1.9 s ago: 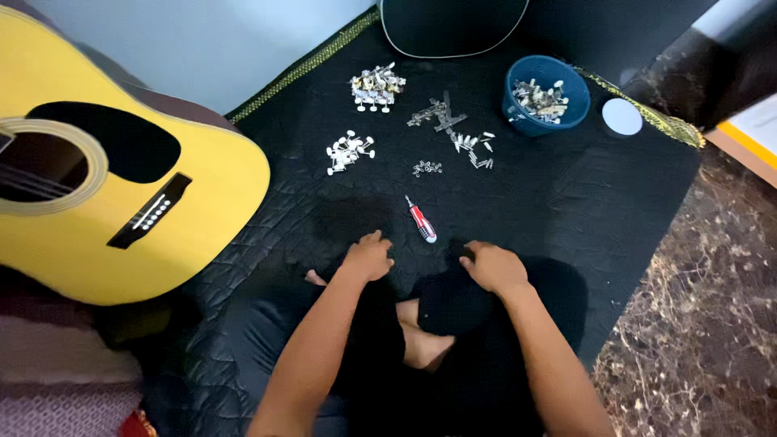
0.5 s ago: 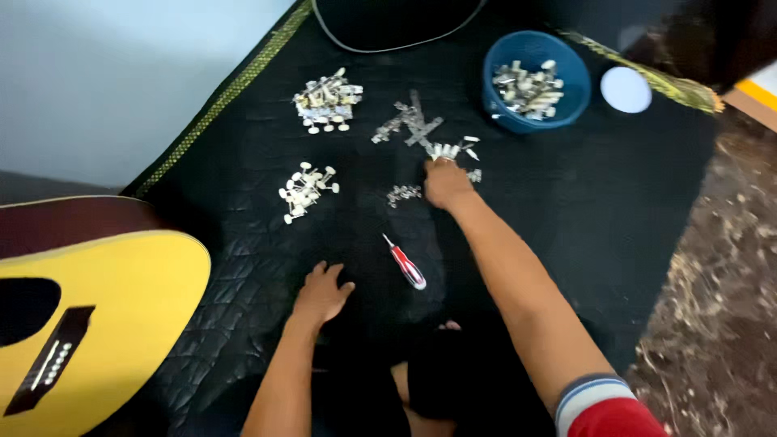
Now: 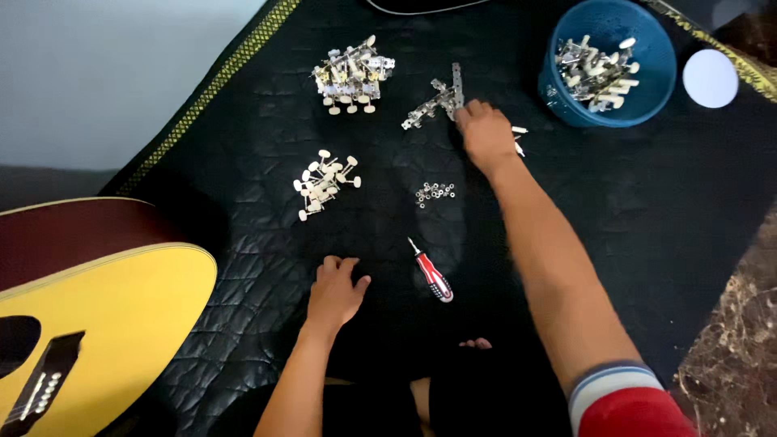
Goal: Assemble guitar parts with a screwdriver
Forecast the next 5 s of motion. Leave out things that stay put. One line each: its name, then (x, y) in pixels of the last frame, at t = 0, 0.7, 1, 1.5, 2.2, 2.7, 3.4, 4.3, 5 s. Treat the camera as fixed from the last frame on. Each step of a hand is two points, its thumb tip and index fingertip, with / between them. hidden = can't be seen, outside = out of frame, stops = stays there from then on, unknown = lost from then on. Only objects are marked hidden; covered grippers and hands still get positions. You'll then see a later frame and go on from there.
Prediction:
metal tuner mounting plate: (438, 160) (420, 242) (372, 216) (359, 212) (346, 218) (386, 260) (383, 254) (389, 269) (389, 277)
tuning peg with white knob: hidden hidden hidden hidden (421, 282) (412, 282) (404, 289) (403, 297) (398, 304)
left hand: (366, 275)/(355, 263) (406, 287)/(413, 278) (350, 255)/(362, 252) (328, 239)/(337, 230) (346, 259)/(352, 253) (403, 317)/(402, 294) (378, 288)/(392, 285) (386, 301)/(398, 290) (387, 308)/(399, 298)
right hand: (462, 120)/(464, 122) (408, 284)/(405, 255) (406, 263)/(398, 238) (347, 195)/(349, 191) (424, 287)/(419, 272) (416, 285)/(408, 273) (410, 295)/(404, 281) (409, 303)/(403, 290) (405, 309)/(400, 299)

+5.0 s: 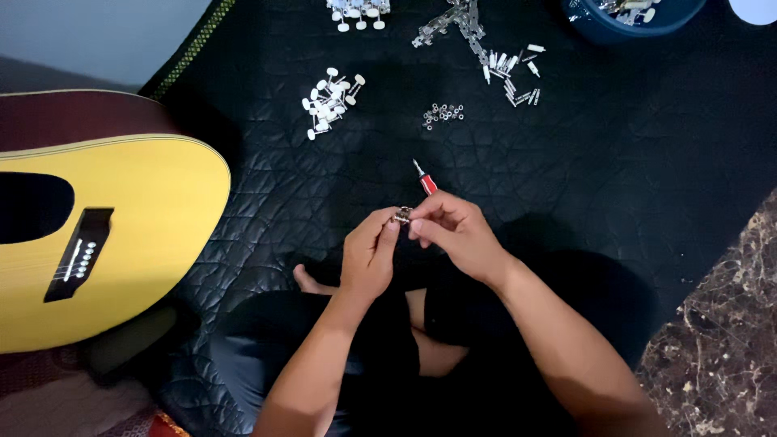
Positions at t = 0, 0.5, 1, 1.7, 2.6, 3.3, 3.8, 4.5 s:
metal tuner mounting plate: (403, 215) (405, 231) (404, 201) (389, 177) (398, 174) (411, 194) (424, 199) (417, 200)
tuning peg with white knob: (406, 220) (409, 232) (405, 208) (401, 187) (409, 185) (420, 210) (426, 219) (421, 217)
left hand: (394, 220)/(408, 213) (402, 234)/(412, 229) (397, 209)/(405, 207) (383, 189)/(396, 192) (392, 187)/(401, 184) (401, 198)/(411, 209) (410, 203)/(422, 214) (405, 201)/(419, 189)
right hand: (413, 224)/(409, 215) (414, 238)/(412, 234) (410, 211)/(413, 201) (509, 93)/(503, 86) (484, 139)/(483, 123) (444, 195)/(440, 186) (434, 198)/(430, 190) (424, 196)/(423, 185)

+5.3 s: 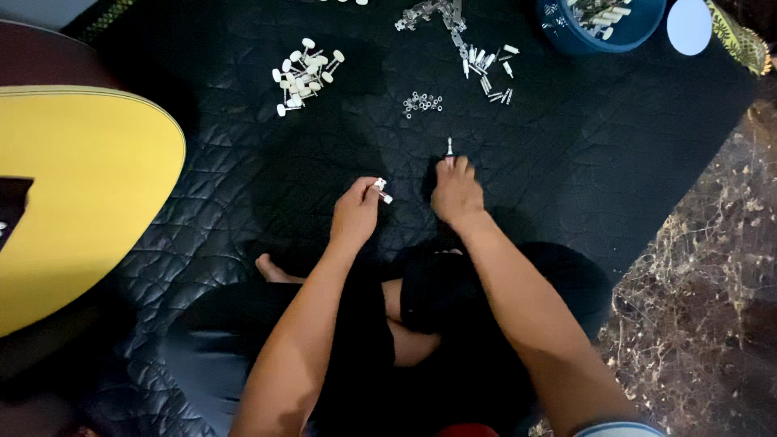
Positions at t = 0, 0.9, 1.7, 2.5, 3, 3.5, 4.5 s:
flag-patterned screwdriver: (450, 161) (425, 153) stops
right hand: (441, 183)/(444, 172) (396, 174)/(394, 177) (382, 197)/(384, 194) (383, 194)/(383, 195) stops

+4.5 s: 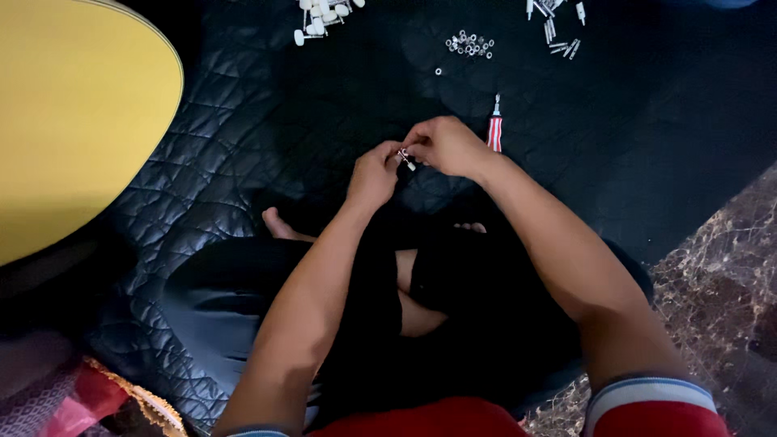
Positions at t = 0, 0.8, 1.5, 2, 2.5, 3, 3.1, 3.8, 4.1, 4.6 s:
small metal gear ring: (438, 72) (438, 72) (438, 72) (422, 110) (405, 149) hidden hidden hidden hidden hidden
right hand: (407, 150)/(405, 149) (405, 153)/(406, 151) (469, 88)/(458, 80) (443, 88)/(444, 85) (408, 144)/(406, 143) (406, 150)/(406, 152) (402, 153)/(401, 151) (404, 154)/(408, 153) (404, 155)/(414, 146) (445, 86)/(432, 68)

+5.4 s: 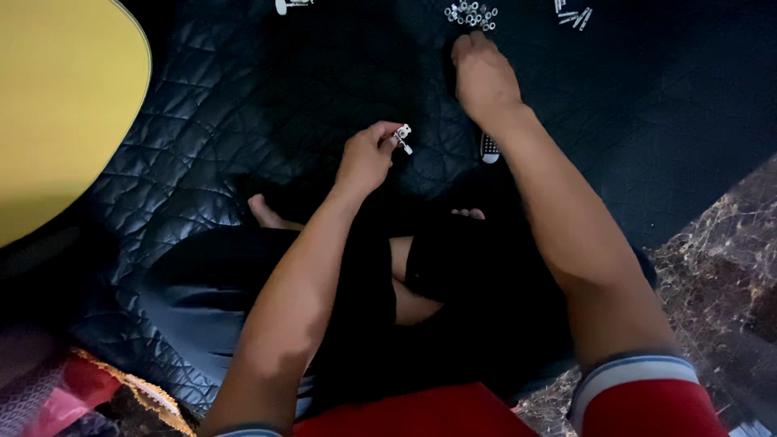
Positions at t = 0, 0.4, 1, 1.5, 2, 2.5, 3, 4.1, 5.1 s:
flag-patterned screwdriver: (488, 146) (488, 146) (488, 146) (488, 146) (488, 146) (488, 146) (488, 146) (436, 154) (426, 151)
right hand: (469, 63)/(460, 63) (410, 124)/(406, 123) (400, 130)/(400, 130) (403, 133)/(406, 133) (404, 130)/(403, 130) (401, 132)/(402, 131) (449, 103)/(467, 102) (454, 168)/(452, 142) (437, 165)/(435, 146)

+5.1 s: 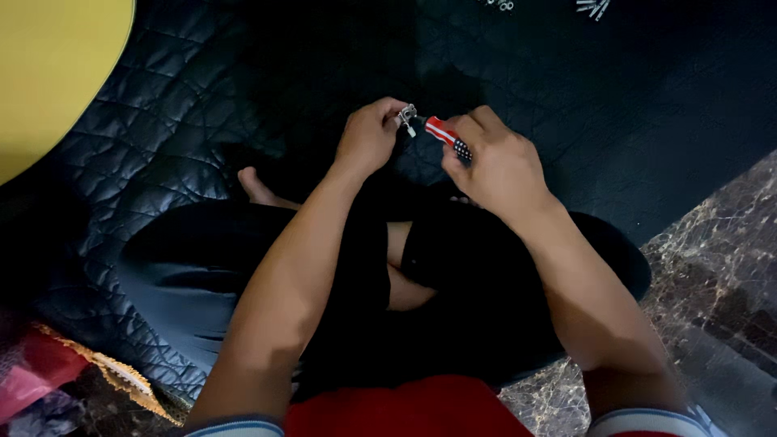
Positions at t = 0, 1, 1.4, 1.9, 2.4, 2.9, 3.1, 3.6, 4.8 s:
flag-patterned screwdriver: (444, 134) (447, 130) (474, 109) (503, 98) stops
right hand: (448, 149)/(447, 129) (446, 143)/(445, 122) (476, 124)/(481, 107) (423, 124)/(421, 112) (422, 105)/(418, 103) (407, 115)/(400, 114) (411, 117)/(401, 118) (407, 117)/(405, 114) (409, 113)/(408, 113)

